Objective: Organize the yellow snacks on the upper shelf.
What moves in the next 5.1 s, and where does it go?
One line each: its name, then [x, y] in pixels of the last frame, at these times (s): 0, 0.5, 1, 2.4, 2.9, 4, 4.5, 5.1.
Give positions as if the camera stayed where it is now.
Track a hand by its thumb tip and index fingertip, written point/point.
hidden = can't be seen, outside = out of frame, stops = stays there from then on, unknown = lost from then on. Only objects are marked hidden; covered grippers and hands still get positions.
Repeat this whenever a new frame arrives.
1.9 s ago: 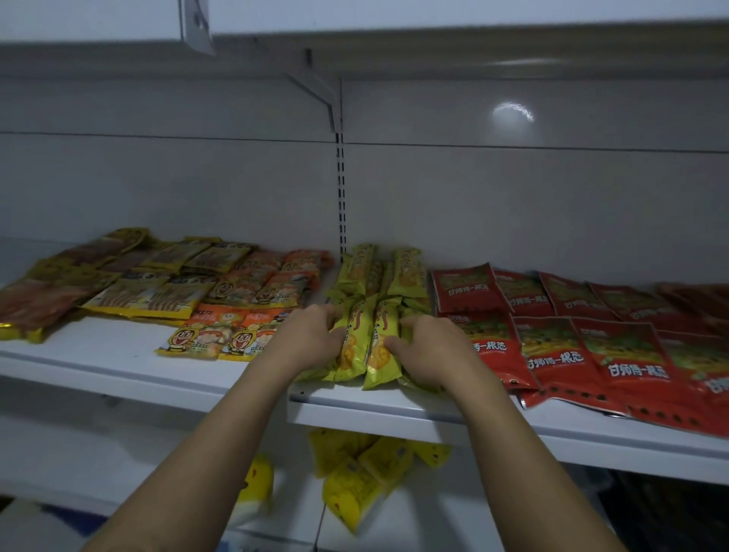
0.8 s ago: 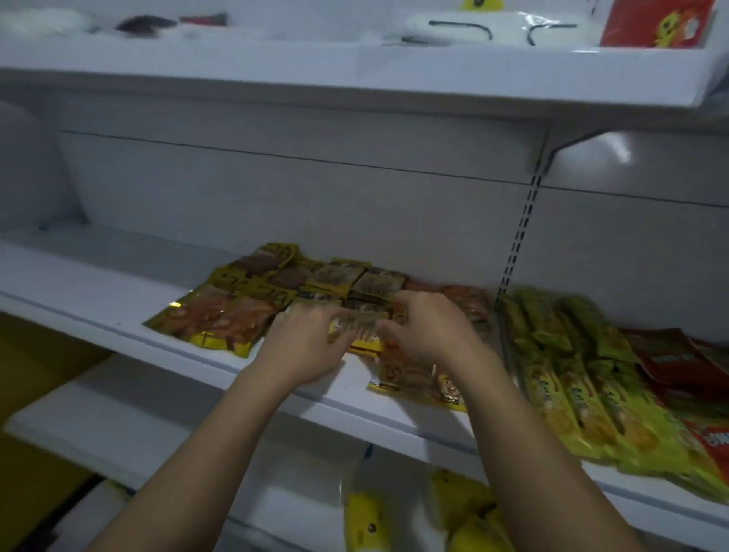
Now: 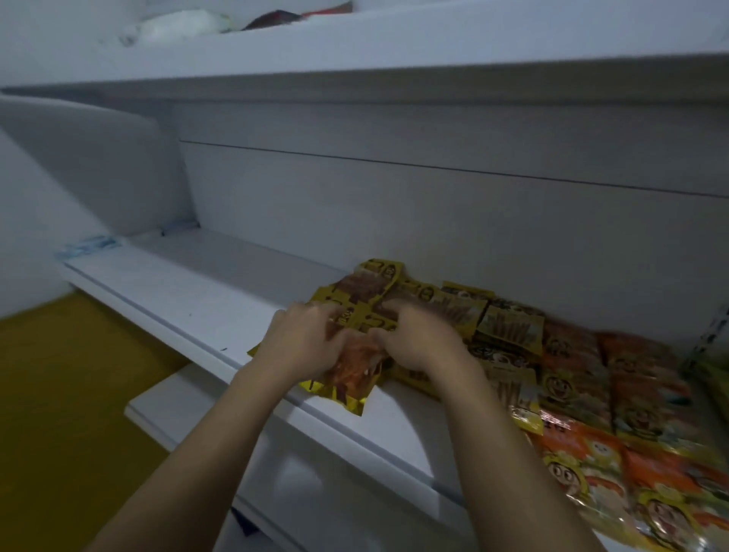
gold-edged spicy strip packet: [290, 341] [290, 341] [290, 341] [290, 341] [290, 341] [308, 338] stops
gold-edged spicy strip packet: [355, 364] [355, 364] [355, 364] [355, 364] [355, 364] [345, 357] [340, 354] [336, 353]
left hand: [352, 327]/[342, 314] [338, 279]/[341, 268] [349, 277]/[353, 269] [353, 271]/[358, 270] [365, 290]/[370, 290] [306, 339]/[319, 309] [303, 341]/[316, 314] [310, 335]/[327, 313]
right hand: [365, 327]/[380, 307] [360, 296]/[372, 297] [341, 292]/[355, 273] [353, 296]/[368, 289] [378, 306]/[394, 304] [332, 351]/[349, 323] [321, 349]/[342, 327] [330, 347]/[344, 326]

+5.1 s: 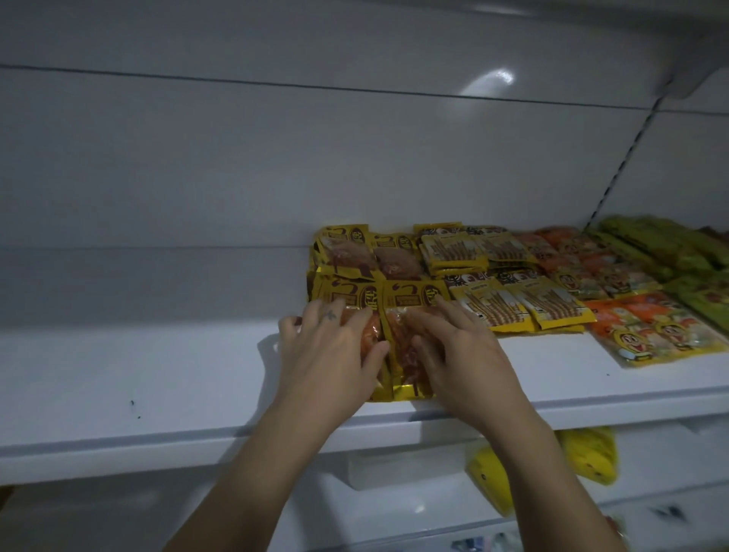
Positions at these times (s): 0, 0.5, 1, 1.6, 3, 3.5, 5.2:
gold-edged spicy strip packet: [351, 336] [330, 330] stops
left hand: [388, 334]/[371, 300] [470, 276]/[453, 248] [475, 260]/[460, 240] [471, 255]/[454, 251] [509, 324]/[503, 288] [571, 318]/[553, 285] [543, 246]/[533, 245]
right hand: [416, 335]/[406, 306] [522, 275]/[506, 252] [498, 256]/[498, 253] [507, 259]/[500, 250] [535, 321]/[519, 279] [604, 316]/[585, 282] [567, 251]/[557, 247]

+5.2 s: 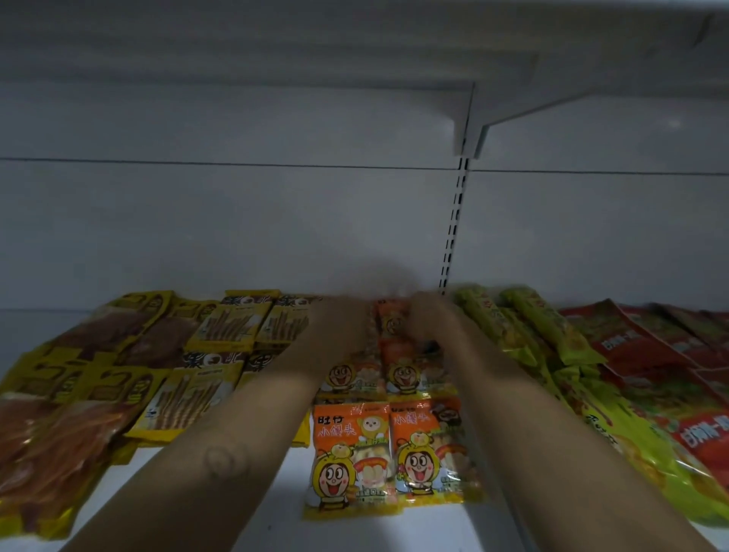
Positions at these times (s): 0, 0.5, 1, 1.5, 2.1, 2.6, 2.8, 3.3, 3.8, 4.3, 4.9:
left hand: [353, 323]/[352, 319] [368, 327]/[370, 317] [396, 474]/[386, 410] [363, 456]/[384, 402] [365, 455]/[382, 420] [465, 547]/[459, 455] outside/[533, 485] outside outside/[690, 436] [543, 328]/[503, 311] unknown
right hand: [399, 327]/[399, 320] [403, 324]/[403, 321] [405, 449]/[398, 394] [420, 455]/[406, 408] [407, 472]/[404, 409] outside/[519, 446] outside/[594, 470] outside outside [587, 331]/[567, 307] unknown

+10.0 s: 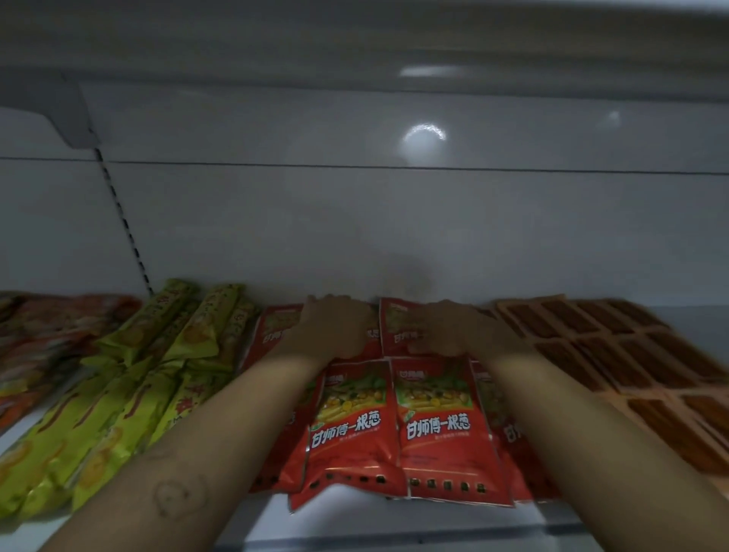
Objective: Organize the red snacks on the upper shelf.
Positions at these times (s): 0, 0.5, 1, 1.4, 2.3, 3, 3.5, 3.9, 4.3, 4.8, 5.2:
red snack bag: [478, 324] [477, 329] [460, 329] [464, 328] [460, 332] [466, 330] stops
left hand: [363, 331]/[367, 313] [382, 335]/[385, 315] [421, 346]/[419, 329] [408, 347]/[417, 332] [424, 343]/[437, 332] [502, 513]/[494, 411] [480, 482]/[474, 411] [341, 438]/[342, 379] [278, 465]/[286, 414] stops
right hand: [407, 347]/[409, 329] [418, 340]/[414, 327] [465, 345]/[453, 342] [451, 346]/[469, 346] [467, 322]/[462, 319] [508, 441]/[498, 389] [503, 441]/[500, 394] [370, 467]/[377, 399] [316, 470]/[323, 417] [317, 452]/[322, 432] [312, 451]/[320, 417]

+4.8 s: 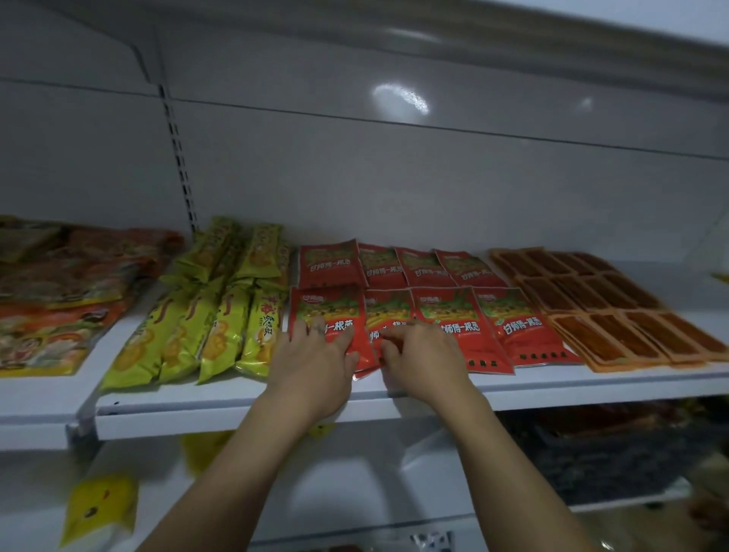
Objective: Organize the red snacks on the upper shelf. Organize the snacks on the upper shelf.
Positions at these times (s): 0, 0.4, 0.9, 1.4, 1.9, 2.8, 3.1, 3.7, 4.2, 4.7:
left hand: [355, 345]/[350, 315] [354, 348]/[349, 315] [358, 347]/[338, 317] [433, 342]/[411, 311] [614, 372]/[583, 317] [509, 359]/[490, 325] [504, 355]/[489, 325] [513, 348]/[494, 317] [536, 312]/[513, 279] [581, 286]/[561, 258]
right hand: [381, 338]/[377, 330] [375, 338]/[373, 321] [377, 336]/[379, 308] [455, 341]/[466, 293] [632, 369]/[632, 321] [530, 349]/[513, 322] [521, 351]/[507, 324] [520, 342]/[508, 311] [550, 308]/[550, 277] [601, 286]/[592, 258]

